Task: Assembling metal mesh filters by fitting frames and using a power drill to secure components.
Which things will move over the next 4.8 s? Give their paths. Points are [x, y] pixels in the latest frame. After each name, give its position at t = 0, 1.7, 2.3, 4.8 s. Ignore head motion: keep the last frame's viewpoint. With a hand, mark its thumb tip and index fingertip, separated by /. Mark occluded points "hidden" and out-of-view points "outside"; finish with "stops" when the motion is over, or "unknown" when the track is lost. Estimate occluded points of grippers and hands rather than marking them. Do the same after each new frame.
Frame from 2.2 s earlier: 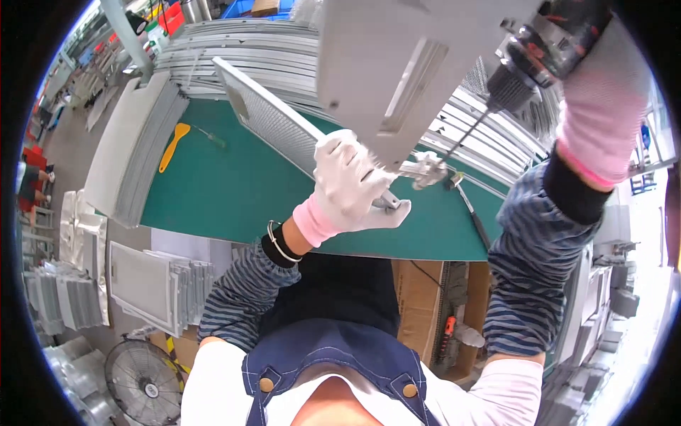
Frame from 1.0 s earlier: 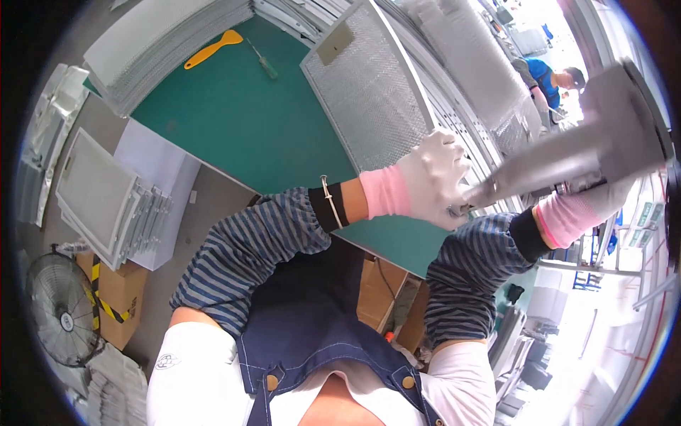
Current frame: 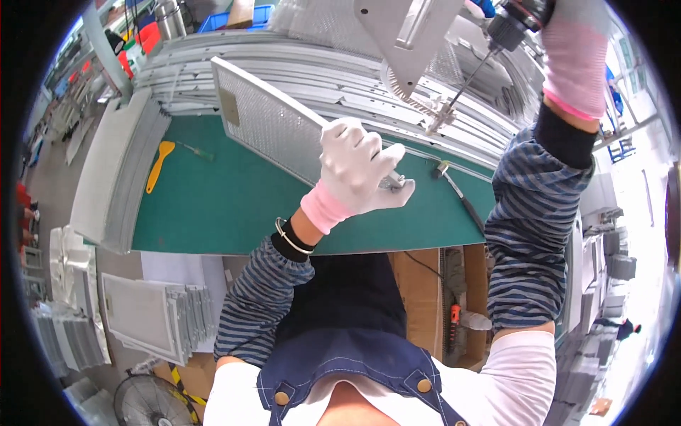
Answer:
framed metal mesh filter: [282, 126] [284, 124] [277, 125] [391, 242]
left hand: [401, 178]/[399, 156] [397, 177]/[389, 163] [403, 174]/[412, 151] [342, 235]/[364, 211]

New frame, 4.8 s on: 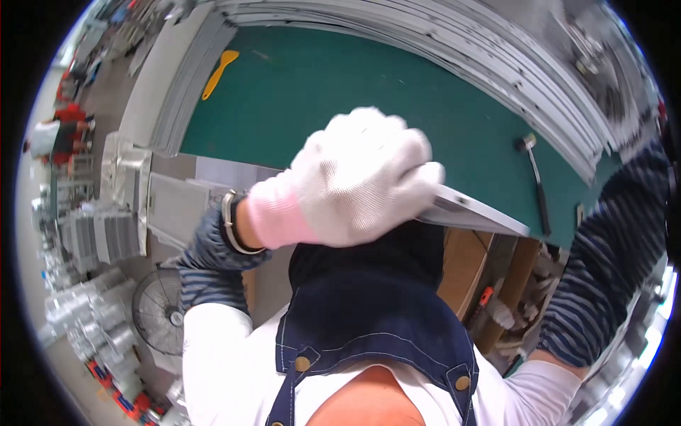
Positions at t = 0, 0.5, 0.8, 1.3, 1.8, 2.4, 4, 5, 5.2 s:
power drill with grey screw feeder: hidden [583, 53] [589, 56] [498, 35] [381, 99] hidden hidden hidden hidden
framed metal mesh filter: [447, 211] [417, 199] [432, 198] [425, 203] [435, 204] [401, 138] [368, 165] [147, 199] [191, 209]
left hand: [396, 182]/[427, 164] [414, 180]/[410, 159] [427, 177]/[425, 158] [423, 187]/[416, 142] [391, 177]/[390, 160] [270, 96]/[271, 77] [294, 123]/[300, 102] [152, 248]/[143, 242] [172, 245]/[162, 243]

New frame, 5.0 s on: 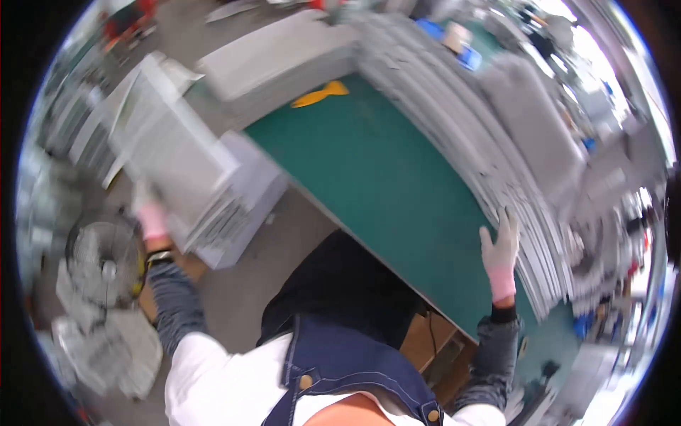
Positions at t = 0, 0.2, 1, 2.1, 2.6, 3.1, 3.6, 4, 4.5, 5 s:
framed metal mesh filter: [165, 144] [186, 185] [180, 179] stops
notched metal mesh sheet: [271, 53] [271, 53] [256, 54] [417, 251] [416, 238] [411, 240] [389, 225] stops
notched metal mesh sheet: hidden hidden hidden hidden hidden hidden [501, 420] [501, 420] [499, 419] outside
left hand: [136, 192]/[130, 179] [148, 204]/[139, 195] [345, 42]/[334, 20] [440, 150]/[448, 128] [432, 156]/[443, 158] [423, 159]/[429, 155] [414, 143]/[424, 143] [416, 143]/[427, 145] [419, 144]/[428, 145] [420, 151]/[426, 147]
right hand: [480, 228]/[497, 206] [507, 217]/[536, 203] [540, 197]/[548, 183] [592, 391]/[603, 382] [440, 268]/[444, 251] [446, 284]/[448, 269] [481, 417]/outside outside [471, 419]/[485, 425] outside

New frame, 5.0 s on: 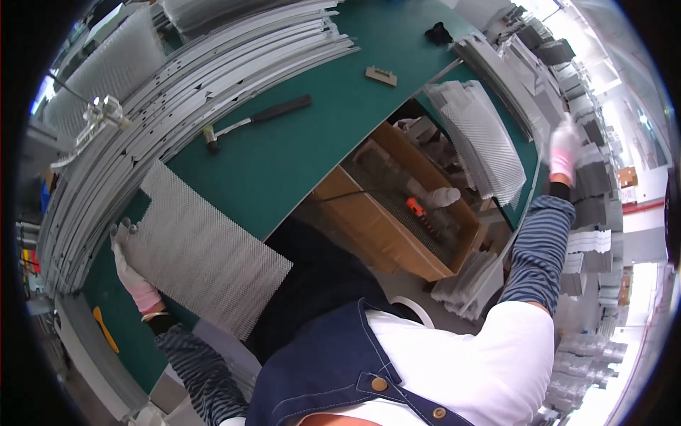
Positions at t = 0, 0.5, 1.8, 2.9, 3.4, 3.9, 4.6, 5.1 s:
notched metal mesh sheet: [200, 253] [203, 259] [222, 313] [241, 283] [241, 286] [244, 287] [232, 286] [222, 287]
notched metal mesh sheet: [543, 117] [193, 269] [214, 320] hidden hidden hidden hidden hidden
beige plastic latch: [381, 76] [381, 76] [381, 76] hidden [234, 123] [187, 214] [195, 225] [186, 233]
left hand: [120, 242]/[121, 226] [112, 244]/[125, 219] [141, 296]/[148, 258] [217, 231]/[211, 234] [211, 237]/[195, 207] [212, 243]/[210, 209] [174, 246]/[176, 237] [151, 259]/[152, 242]
right hand: [556, 124]/[559, 115] [236, 203]/[223, 186] [231, 228]/[219, 219] [392, 78]/[377, 61] [249, 128]/[242, 119] [189, 207]/[180, 205] [199, 220]/[190, 221] [190, 176]/[190, 170]

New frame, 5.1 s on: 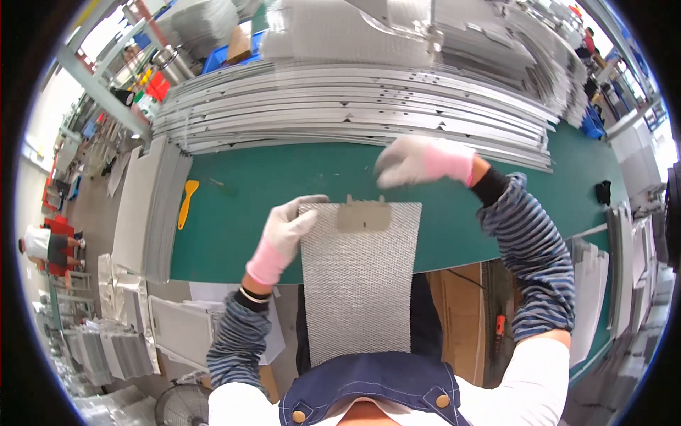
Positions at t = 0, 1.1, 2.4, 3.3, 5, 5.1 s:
notched metal mesh sheet: [359, 282] [378, 296] [356, 326] [366, 266] [397, 335] [396, 347]
beige plastic latch: [364, 216] [407, 265] [362, 326] [368, 221] hidden hidden
aluminium frame strip: hidden [369, 202] [361, 225] [371, 137] [510, 280] [521, 293]
left hand: [319, 208]/[324, 194] [340, 240]/[349, 209] [329, 253]/[320, 233] [316, 294]/[319, 289] [370, 309]/[383, 284] [385, 319]/[401, 295]
right hand: [403, 179]/[400, 171] [444, 212]/[428, 199] [411, 258]/[383, 217] [419, 171]/[412, 155] [379, 356]/[370, 321] [367, 341]/[360, 291]

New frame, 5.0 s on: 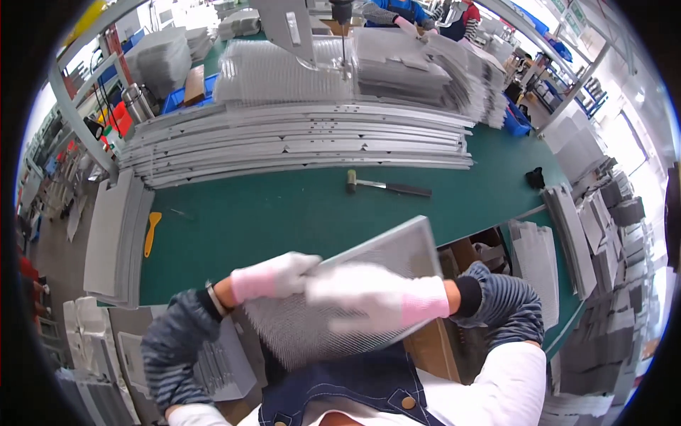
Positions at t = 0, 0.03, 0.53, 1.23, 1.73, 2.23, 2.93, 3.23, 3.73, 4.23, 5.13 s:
notched metal mesh sheet: [346, 309] [346, 316] [348, 311] [347, 250] [342, 195] [324, 291] [331, 299] [330, 302] [310, 293] [332, 294] [328, 298]
beige plastic latch: hidden hidden hidden [410, 200] [352, 266] hidden hidden hidden hidden hidden hidden
aluminium frame strip: [431, 245] [441, 251] [436, 298] [419, 192] [380, 250] [229, 152] [328, 198] [338, 208] [338, 210] [367, 227] [347, 223]
left hand: [317, 287]/[325, 268] [331, 292]/[341, 273] [279, 297]/[282, 284] [271, 240]/[273, 216] [261, 185]/[254, 177] [233, 228]/[222, 153] [279, 234]/[320, 197] [321, 229]/[328, 220] [324, 227]/[323, 217] [353, 251]/[344, 240] [343, 261]/[320, 229]
right hand: [334, 330]/[320, 300] [319, 313]/[306, 269] [344, 281]/[352, 271] [380, 273]/[367, 260] [377, 222]/[369, 210] [339, 224]/[342, 229] [338, 233]/[335, 230] [343, 237]/[342, 208] [348, 236]/[372, 191] [375, 234]/[385, 203] [352, 249]/[359, 220]

